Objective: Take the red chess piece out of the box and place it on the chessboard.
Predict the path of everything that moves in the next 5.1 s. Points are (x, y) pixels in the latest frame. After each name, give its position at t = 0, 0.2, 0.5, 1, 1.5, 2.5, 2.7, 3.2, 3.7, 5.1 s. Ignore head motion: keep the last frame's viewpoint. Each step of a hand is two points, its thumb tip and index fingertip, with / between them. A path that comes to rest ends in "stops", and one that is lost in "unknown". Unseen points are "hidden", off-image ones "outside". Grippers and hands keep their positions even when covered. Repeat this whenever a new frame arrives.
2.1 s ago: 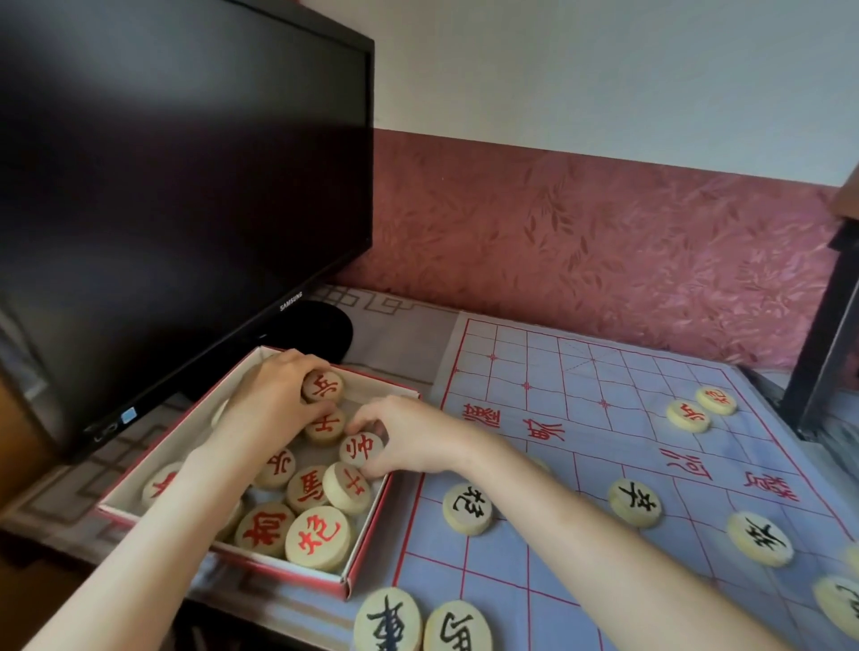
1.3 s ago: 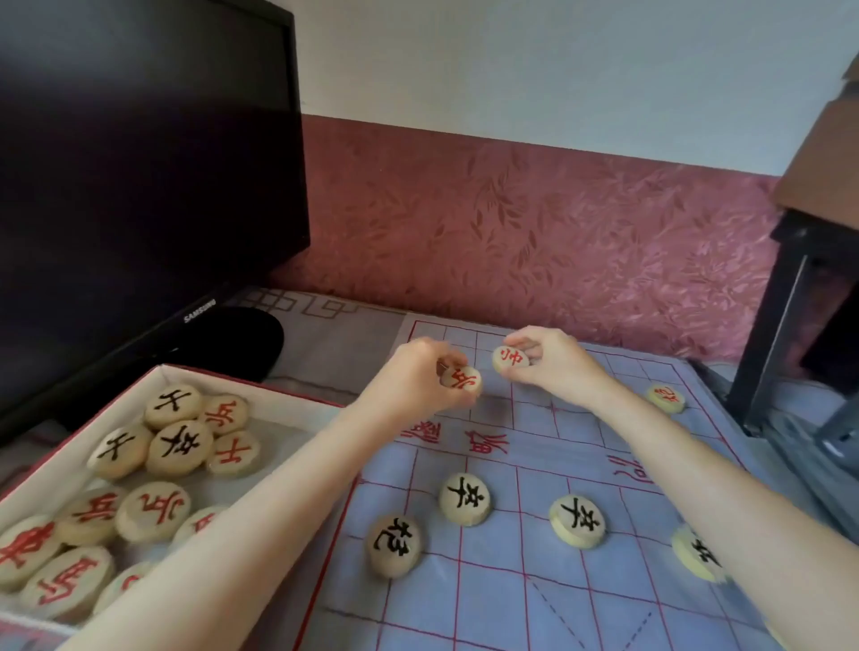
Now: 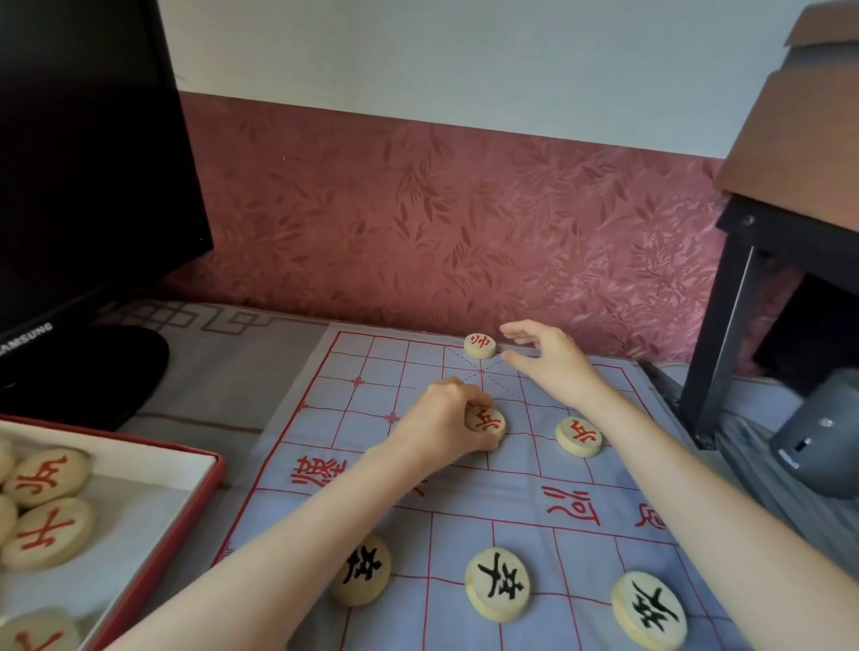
black soldier (卒) chess piece: outside outside outside outside outside (116, 462) (179, 439) (341, 383) (359, 378) (225, 537)
red advisor (士) chess piece: (54, 644) (54, 644) (54, 644) (54, 644) (45, 646) (226, 478) (303, 453) (439, 353) (447, 336) (442, 341)
left hand: (504, 431)/(496, 392) (502, 434)/(490, 386) (418, 404)/(426, 378) (116, 454)/(141, 416) outside (123, 496)/(121, 420) (186, 476)/(180, 401) (355, 403)/(350, 354) (375, 397)/(371, 350) (241, 566)/(264, 481)
right hand: (502, 354)/(498, 328) (502, 370)/(493, 344) (474, 385)/(467, 355) (180, 480)/(172, 429) outside/(20, 601) (179, 513)/(204, 431) (273, 479)/(288, 419) (431, 368)/(430, 337) (436, 336)/(444, 319) (354, 494)/(335, 453)

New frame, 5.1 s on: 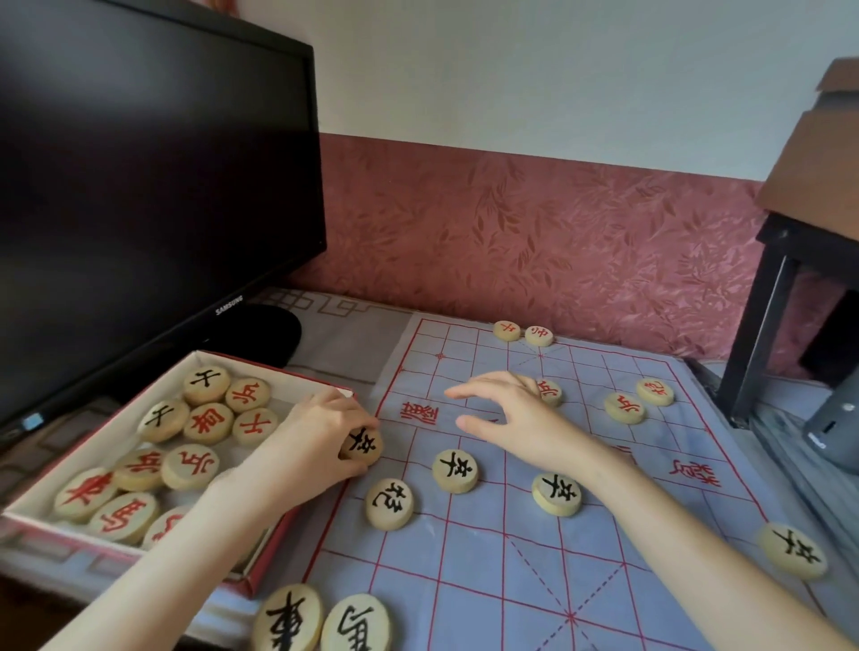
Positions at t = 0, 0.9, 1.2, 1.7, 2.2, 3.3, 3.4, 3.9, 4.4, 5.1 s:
red soldier (兵) chess piece: (191, 466) (191, 466) (189, 465) (210, 436) (362, 372) (494, 363) (491, 365) (457, 358) (469, 377) (468, 377)
red advisor (士) chess piece: (255, 427) (255, 427) (257, 425) (277, 409) (424, 368) (568, 341) stops
left hand: (377, 459)/(388, 408) (210, 480)/(230, 422) (202, 481)/(217, 417) (218, 459)/(225, 396) (374, 392)/(376, 348) (505, 377)/(504, 346) (502, 378)/(500, 347) (466, 375)/(465, 341) (479, 393)/(477, 357) (378, 372)/(387, 345)
right hand: (455, 417)/(441, 390) (265, 436)/(254, 399) (245, 445)/(251, 404) (264, 427)/(273, 380) (414, 385)/(418, 346) (560, 344)/(575, 326) (563, 343)/(577, 329) (565, 334)/(572, 314) (536, 349)/(531, 330) (414, 370)/(405, 349)

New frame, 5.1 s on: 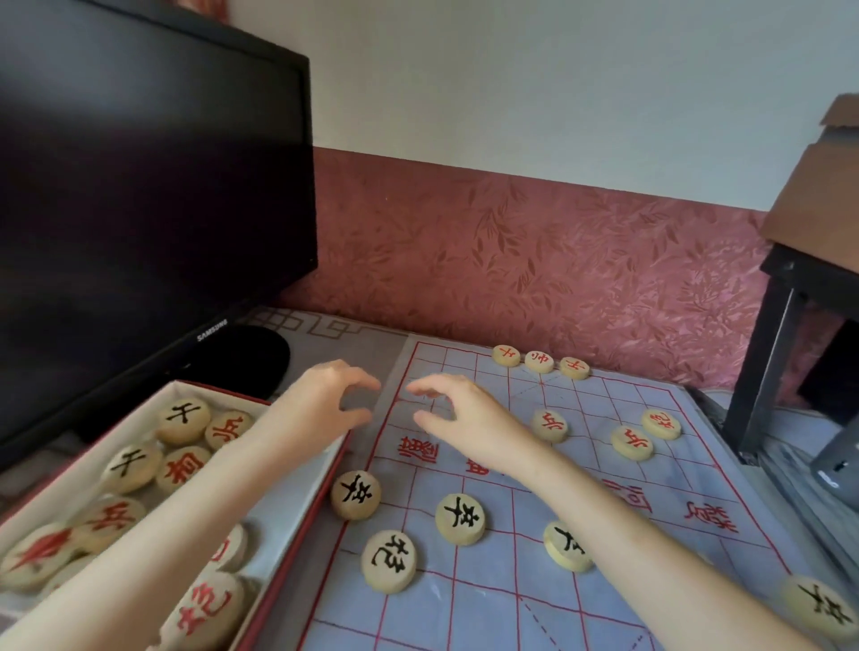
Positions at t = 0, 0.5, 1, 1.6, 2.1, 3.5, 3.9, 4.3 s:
red elephant (相) chess piece: (184, 470) (184, 470) (188, 468) (193, 461) (280, 422) (427, 357) (466, 337) (476, 349)
red horse (馬) chess piece: (227, 548) (227, 548) (222, 541) (249, 489) (353, 420) (443, 345) stops
left hand: (373, 408)/(383, 377) (177, 493)/(195, 439) (193, 482)/(210, 424) (214, 476)/(218, 409) (301, 442)/(297, 389) (439, 376)/(435, 343) (475, 346)/(467, 320) (486, 355)/(477, 329)
right hand: (413, 407)/(402, 381) (223, 547)/(204, 490) (229, 559)/(187, 509) (238, 525)/(219, 460) (342, 449)/(339, 396) (474, 334)/(474, 318) (517, 342)/(508, 328) (522, 351)/(511, 337)

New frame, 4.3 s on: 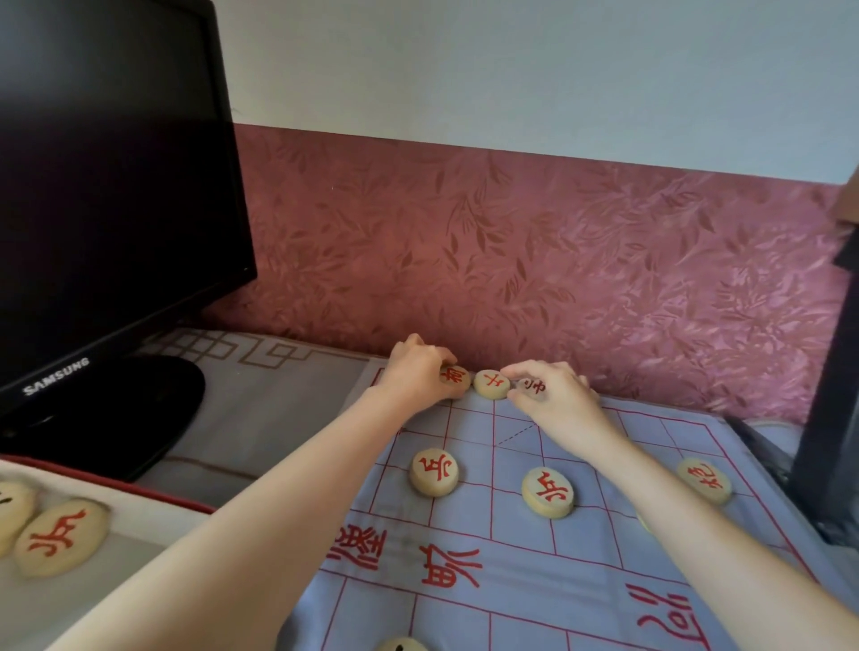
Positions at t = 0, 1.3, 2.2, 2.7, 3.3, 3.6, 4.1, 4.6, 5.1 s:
red cannon (炮) chess piece: hidden outside outside outside outside outside (422, 617) (514, 553) (487, 468)
red chariot (車) chess piece: hidden hidden outside outside outside outside (284, 576) (384, 505) (352, 430)
left hand: (468, 386)/(457, 351) outside outside outside outside/(31, 646) outside/(96, 637) (309, 621)/(317, 514) (403, 537)/(402, 464) (369, 457)/(368, 404)
right hand: (514, 382)/(499, 363) outside outside/(18, 639) outside/(82, 633) outside/(129, 619) outside/(246, 590) outside/(401, 541) (497, 588)/(492, 496) (471, 487)/(468, 429)

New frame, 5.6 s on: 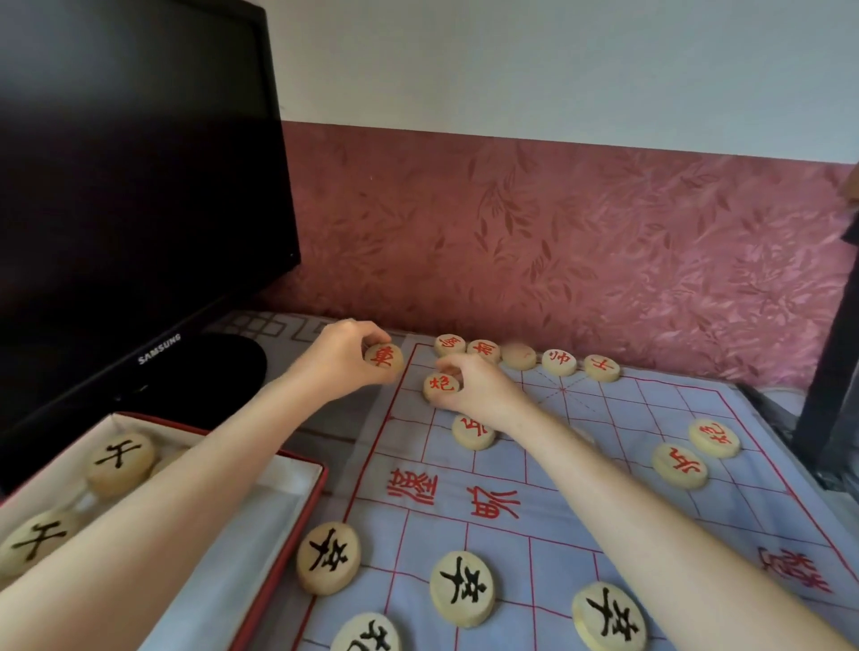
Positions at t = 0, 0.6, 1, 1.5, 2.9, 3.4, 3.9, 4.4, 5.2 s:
red chariot (車) chess piece: (384, 358) (409, 333) (414, 336) stops
red soldier (兵) chess piece: hidden hidden hidden hidden (21, 590) (139, 555) (389, 523) (566, 440) (582, 405)
red elephant (相) chess piece: outside outside outside outside outside (256, 580) (493, 540) (661, 412) (639, 372)
left hand: (397, 375)/(393, 337) (418, 343)/(405, 311) (422, 344)/(407, 317) (338, 359)/(350, 336) (53, 620)/(47, 534) (173, 578)/(163, 497) (419, 540)/(407, 464) (586, 456)/(567, 403) (592, 417)/(584, 378)
right hand: (430, 392)/(432, 359) (451, 363)/(447, 336) (460, 370)/(452, 343) (358, 433)/(346, 401) outside/(65, 602) (232, 630)/(227, 524) (481, 578)/(473, 487) (646, 425)/(646, 383) (628, 383)/(638, 355)

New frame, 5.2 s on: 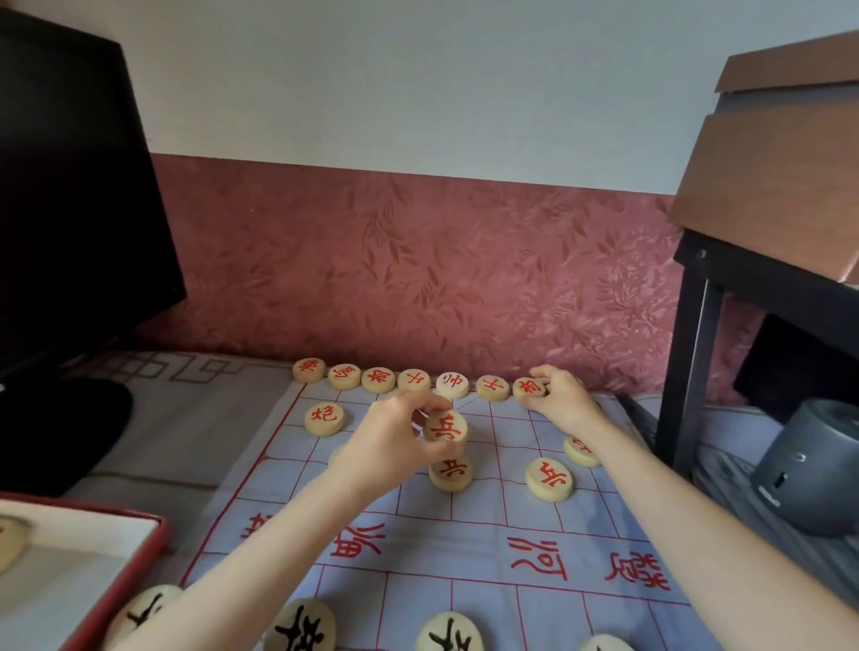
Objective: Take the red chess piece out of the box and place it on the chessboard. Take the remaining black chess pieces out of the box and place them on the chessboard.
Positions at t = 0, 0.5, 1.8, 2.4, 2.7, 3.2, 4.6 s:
red soldier (兵) chess piece: (446, 428) (561, 454) hidden (649, 507) stops
red soldier (兵) chess piece: outside outside outside outside outside outside (268, 445)
left hand: (461, 439)/(456, 400) (580, 465)/(566, 420) (496, 456)/(496, 430) outside outside outside outside
right hand: (519, 400)/(530, 373) (639, 415)/(623, 395) (605, 484)/(587, 454) (267, 555)/(270, 509) (48, 598)/(59, 538) outside (263, 455)/(277, 428)

